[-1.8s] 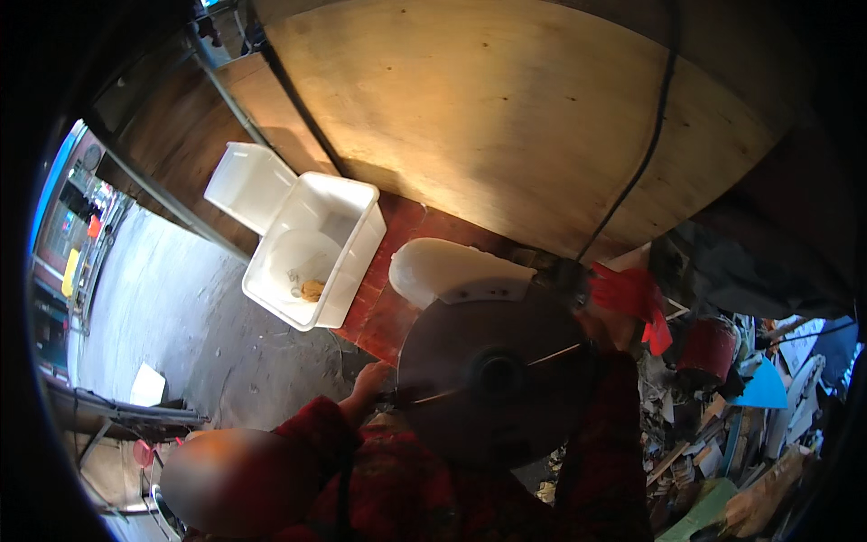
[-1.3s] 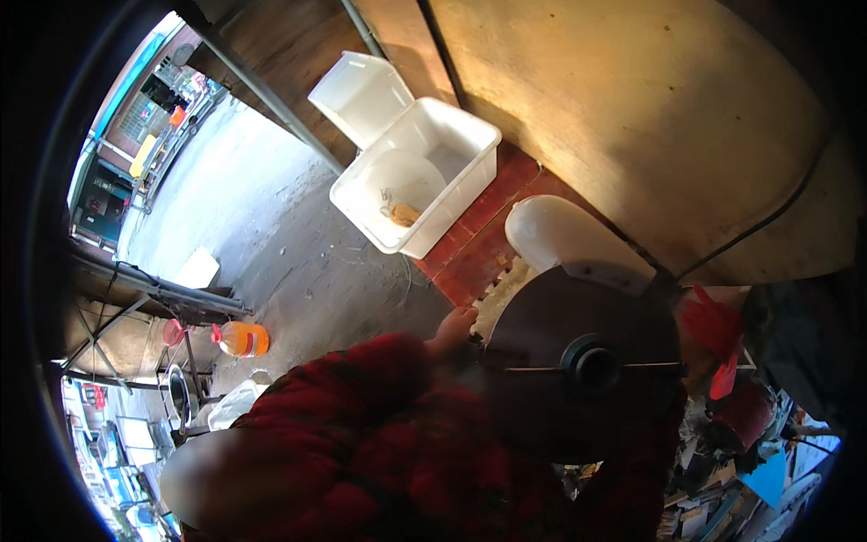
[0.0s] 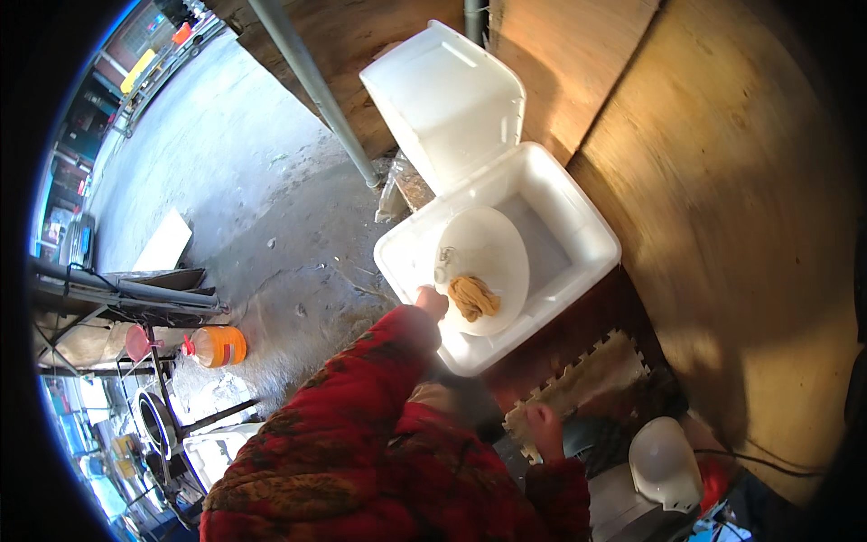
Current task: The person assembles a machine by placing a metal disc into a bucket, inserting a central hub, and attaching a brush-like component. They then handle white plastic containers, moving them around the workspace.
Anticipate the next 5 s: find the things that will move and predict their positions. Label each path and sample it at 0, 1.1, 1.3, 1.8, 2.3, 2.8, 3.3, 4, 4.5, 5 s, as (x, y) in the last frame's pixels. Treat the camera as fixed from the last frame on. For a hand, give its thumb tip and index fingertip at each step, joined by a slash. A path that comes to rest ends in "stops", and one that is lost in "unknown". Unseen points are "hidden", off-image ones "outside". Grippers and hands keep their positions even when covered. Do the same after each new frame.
yellow-orange cloth sleeve: (471, 297) (570, 282) (609, 302) (646, 369) (638, 410) (635, 404) (621, 391) (639, 357) (642, 355) (649, 422)
left hand: (441, 303)/(428, 291) (526, 278)/(551, 289) (574, 287)/(593, 289) (640, 344)/(639, 348) (660, 356)/(658, 343) (644, 383)/(650, 383) (644, 356)/(651, 340) (582, 338)/(584, 328) (608, 304)/(610, 298) (614, 444)/(609, 439)
right hand: (530, 412)/(527, 413) (660, 270)/(650, 272) (680, 309)/(668, 306) (677, 382)/(684, 377) (691, 418)/(695, 407) (626, 454)/(634, 455) (658, 419)/(667, 408) (697, 376)/(689, 380) (691, 367)/(683, 367) (697, 419)/(693, 417)

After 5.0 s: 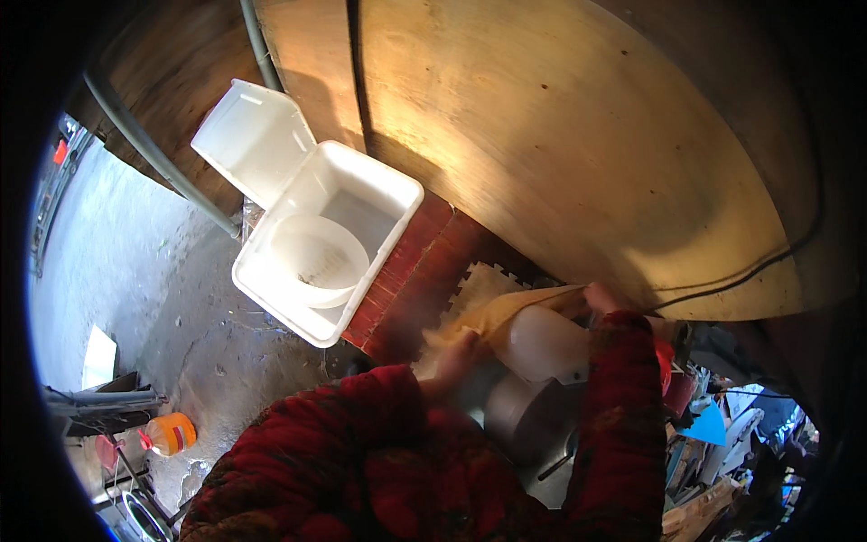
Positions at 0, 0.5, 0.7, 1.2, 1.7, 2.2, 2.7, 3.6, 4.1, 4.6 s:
yellow-orange cloth sleeve: (508, 314) (537, 336) (525, 334) (523, 335) (522, 335) (555, 338) stops
left hand: (479, 348)/(477, 348) (477, 406)/(484, 401) (452, 429)/(454, 425) (411, 487)/(415, 482) (397, 540)/(397, 534) (517, 520)/(517, 515) (645, 442)/(644, 434) (628, 422)/(625, 423) (631, 427)/(628, 427) (633, 434)/(625, 433)
right hand: (582, 296)/(580, 298) (622, 358)/(621, 355) (620, 346)/(613, 346) (623, 334)/(623, 330) (614, 333)/(616, 328) (623, 353)/(620, 347) (658, 388)/(653, 388) (647, 422)/(647, 417) (646, 433)/(646, 430) (642, 434)/(641, 427)

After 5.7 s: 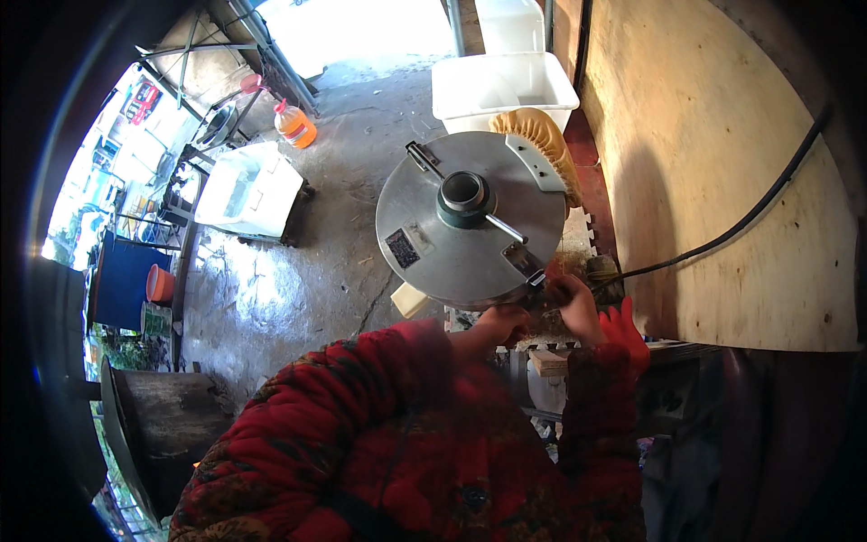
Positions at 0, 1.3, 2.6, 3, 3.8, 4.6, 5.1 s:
left hand: (524, 318)/(529, 320) (531, 297)/(531, 300) (466, 366)/(476, 357) (510, 334)/(512, 333) (518, 319)/(521, 318) (527, 314)/(528, 313) (533, 305)/(530, 312)
right hand: (552, 291)/(554, 289) (543, 293)/(541, 295) (524, 305)/(517, 308) (475, 377)/(475, 373) (518, 336)/(518, 328) (545, 276)/(541, 282) (542, 273)/(534, 276)

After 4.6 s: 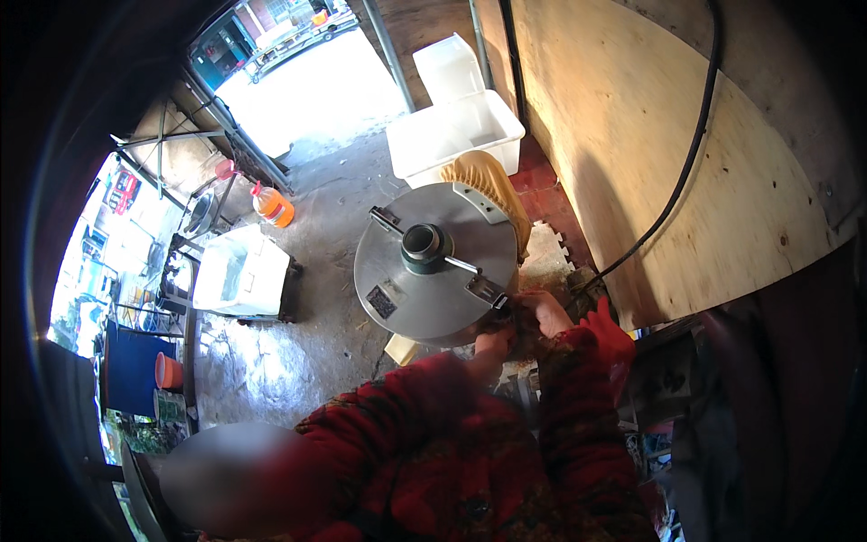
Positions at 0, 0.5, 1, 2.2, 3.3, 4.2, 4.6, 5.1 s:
left hand: (512, 338)/(513, 338) (515, 329)/(514, 336) (514, 331)/(514, 336) (517, 331)/(518, 333) (371, 379)/(383, 376) (280, 243)/(284, 244) (330, 176)/(332, 179) (428, 147)/(416, 154)
right hand: (518, 300)/(515, 306) (514, 297)/(508, 302) (517, 311)/(520, 314) (520, 317)/(520, 323) (497, 356)/(507, 361) (330, 242)/(333, 245) (363, 196)/(367, 199) (368, 169)/(373, 174)

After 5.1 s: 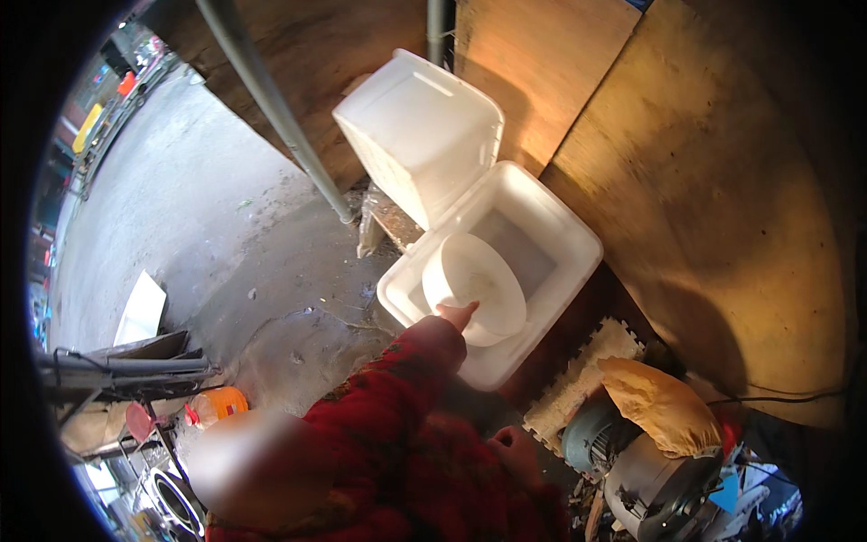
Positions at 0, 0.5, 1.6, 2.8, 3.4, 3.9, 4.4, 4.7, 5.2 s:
clear cut plastic bottle with wire: hidden (497, 283) (608, 424) outside outside outside outside outside outside
left hand: (474, 305)/(440, 311) (434, 338)/(418, 318) (640, 397)/(637, 390) (702, 461)/(684, 479) (702, 439)/(691, 452) (683, 450)/(677, 446) (731, 451)/(735, 450) (717, 465)/(725, 463) (689, 447)/(692, 450)
right hand: (493, 443)/(499, 440) (523, 325)/(531, 319) (630, 438)/(660, 415) outside outside outside outside outside outside

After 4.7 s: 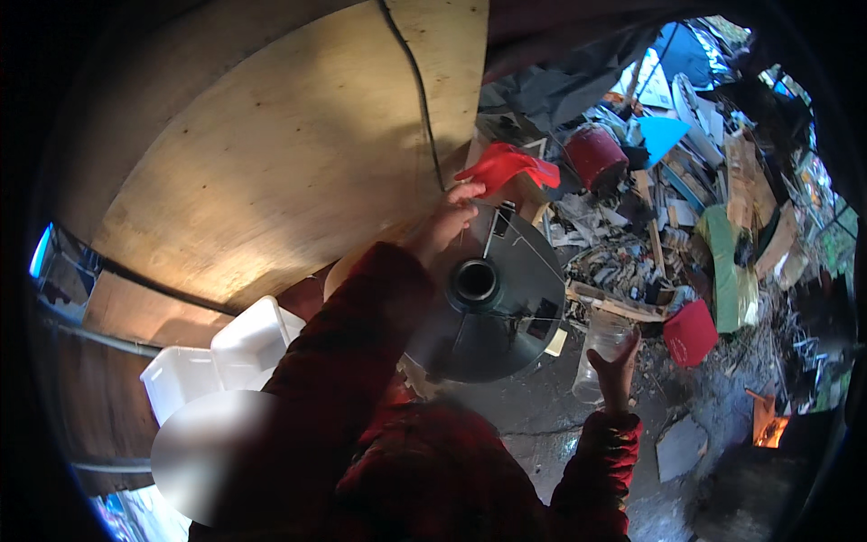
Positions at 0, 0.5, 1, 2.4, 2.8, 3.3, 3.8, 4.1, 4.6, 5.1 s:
large white plastic funnel: (272, 399) (272, 399) (272, 399) (272, 399) (272, 399) (272, 399) (277, 406) (273, 402) (250, 337) (536, 242)
clear cut plastic bottle with wire: (603, 352) (596, 377) (571, 370) (578, 349) (571, 352) (571, 352) hidden hidden hidden hidden
left hand: (477, 211)/(486, 192) (434, 259)/(443, 252) (411, 323)/(417, 311) (388, 397)/(397, 391) (389, 408)/(397, 401) (321, 425)/(322, 422) (285, 425)/(288, 442) (296, 444)/(289, 440) (241, 443)/(237, 421) (265, 428)/(271, 423)
right hand: (593, 353)/(639, 326) (583, 385)/(614, 348) (570, 360)/(573, 344) (581, 332)/(581, 335) (577, 328)/(580, 318) (505, 419)/(503, 429) (466, 417)/(472, 417) (348, 444)/(356, 438) (299, 383)/(302, 362) (598, 398)/(574, 368)

